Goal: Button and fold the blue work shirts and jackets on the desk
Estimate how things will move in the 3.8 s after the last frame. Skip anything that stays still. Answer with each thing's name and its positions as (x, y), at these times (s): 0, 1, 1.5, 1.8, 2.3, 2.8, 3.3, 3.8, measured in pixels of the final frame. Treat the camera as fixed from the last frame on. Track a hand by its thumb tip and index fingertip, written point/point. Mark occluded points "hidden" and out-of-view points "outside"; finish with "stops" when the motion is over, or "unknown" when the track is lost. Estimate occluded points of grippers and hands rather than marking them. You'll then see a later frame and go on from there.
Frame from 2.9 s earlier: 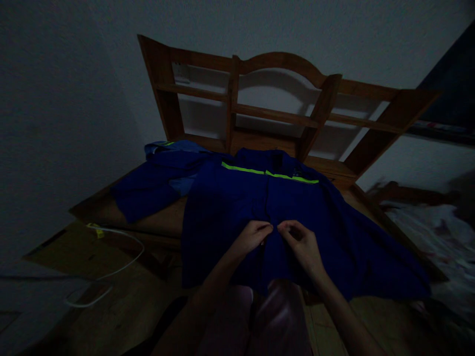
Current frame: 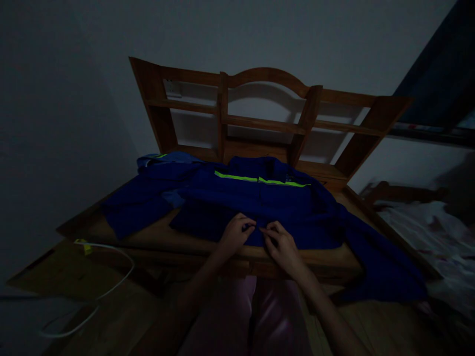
left hand: (253, 227)/(258, 224) (264, 228)/(264, 227) (266, 229)/(263, 230) (265, 231)/(262, 229) (260, 231)/(263, 230) (266, 225)/(262, 238) (263, 228)/(261, 239) (265, 230)/(263, 238)
right hand: (268, 236)/(259, 227) (267, 224)/(270, 227) (274, 227)/(274, 228) (278, 223)/(273, 233) (269, 230)/(269, 230) (271, 229)/(270, 230) stops

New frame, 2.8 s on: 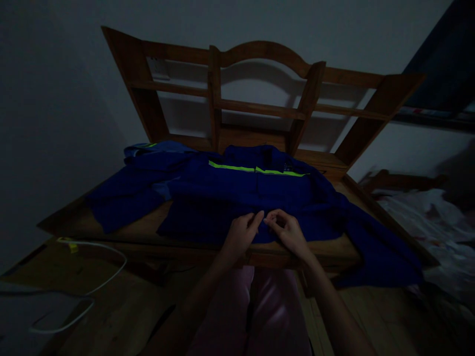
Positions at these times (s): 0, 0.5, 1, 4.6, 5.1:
dark blue work jacket with neon stripe: (255, 196) (257, 197) (256, 196) (260, 223) (258, 226)
left hand: (262, 216)/(259, 229) (260, 219)/(258, 230) (262, 221)/(260, 230) (262, 192)/(265, 183) (261, 192)/(265, 185)

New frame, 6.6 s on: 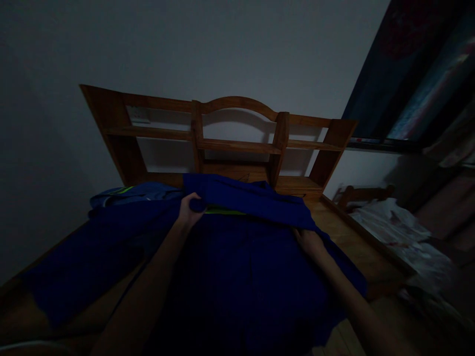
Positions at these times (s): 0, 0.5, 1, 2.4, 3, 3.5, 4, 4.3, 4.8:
left hand: (200, 197)/(200, 193) (205, 207)/(201, 209) (199, 211)/(194, 214) (194, 210)/(191, 211) (139, 198)/(129, 187) (95, 243)/(103, 218) (100, 217)/(88, 220) (62, 164)/(53, 155) (219, 226)/(243, 227)
right hand: (292, 227)/(291, 224) (322, 231)/(317, 221) unknown

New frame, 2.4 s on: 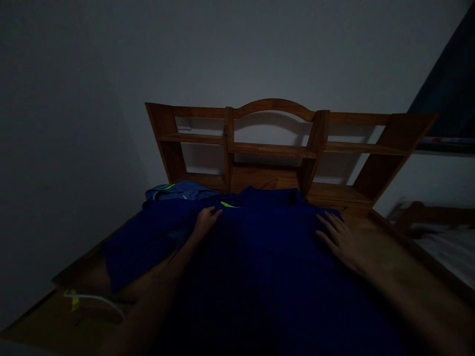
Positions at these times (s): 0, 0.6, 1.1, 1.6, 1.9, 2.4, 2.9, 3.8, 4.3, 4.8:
dark blue work jacket with neon stripe: (267, 267) (268, 282) (263, 281) (268, 279) (268, 278) (271, 278) (271, 285) (269, 283) (271, 274) (272, 263)
left hand: (222, 211)/(218, 211) (177, 197)/(170, 185) (144, 229)/(152, 209) (150, 208)/(142, 209) (128, 165)/(124, 158) (242, 232)/(267, 238) (222, 268)/(237, 236) (195, 242)/(203, 236) (224, 200)/(225, 194) (223, 186)/(222, 187)
right hand: (322, 236)/(320, 219) (266, 233)/(264, 216) (241, 238)/(239, 225) (243, 236)/(240, 226) (244, 235)/(241, 226) (301, 211)/(292, 208) (313, 234)/(314, 222) (325, 230)/(320, 228) (341, 216)/(337, 219) (364, 220)/(362, 226)

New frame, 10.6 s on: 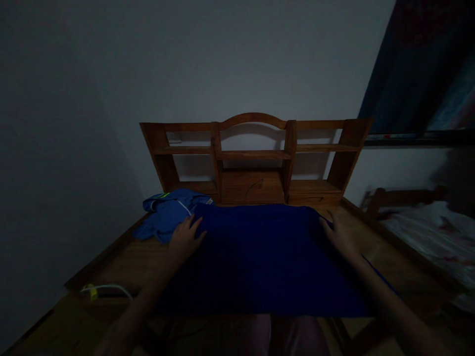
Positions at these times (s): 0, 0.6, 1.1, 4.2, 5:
left hand: (205, 229)/(201, 216) (194, 222)/(190, 223) (197, 221)/(195, 218) (244, 223)/(242, 215) (239, 230)/(238, 219)
right hand: (323, 219)/(328, 208) (328, 214)/(330, 215) (338, 220)/(340, 221) unknown

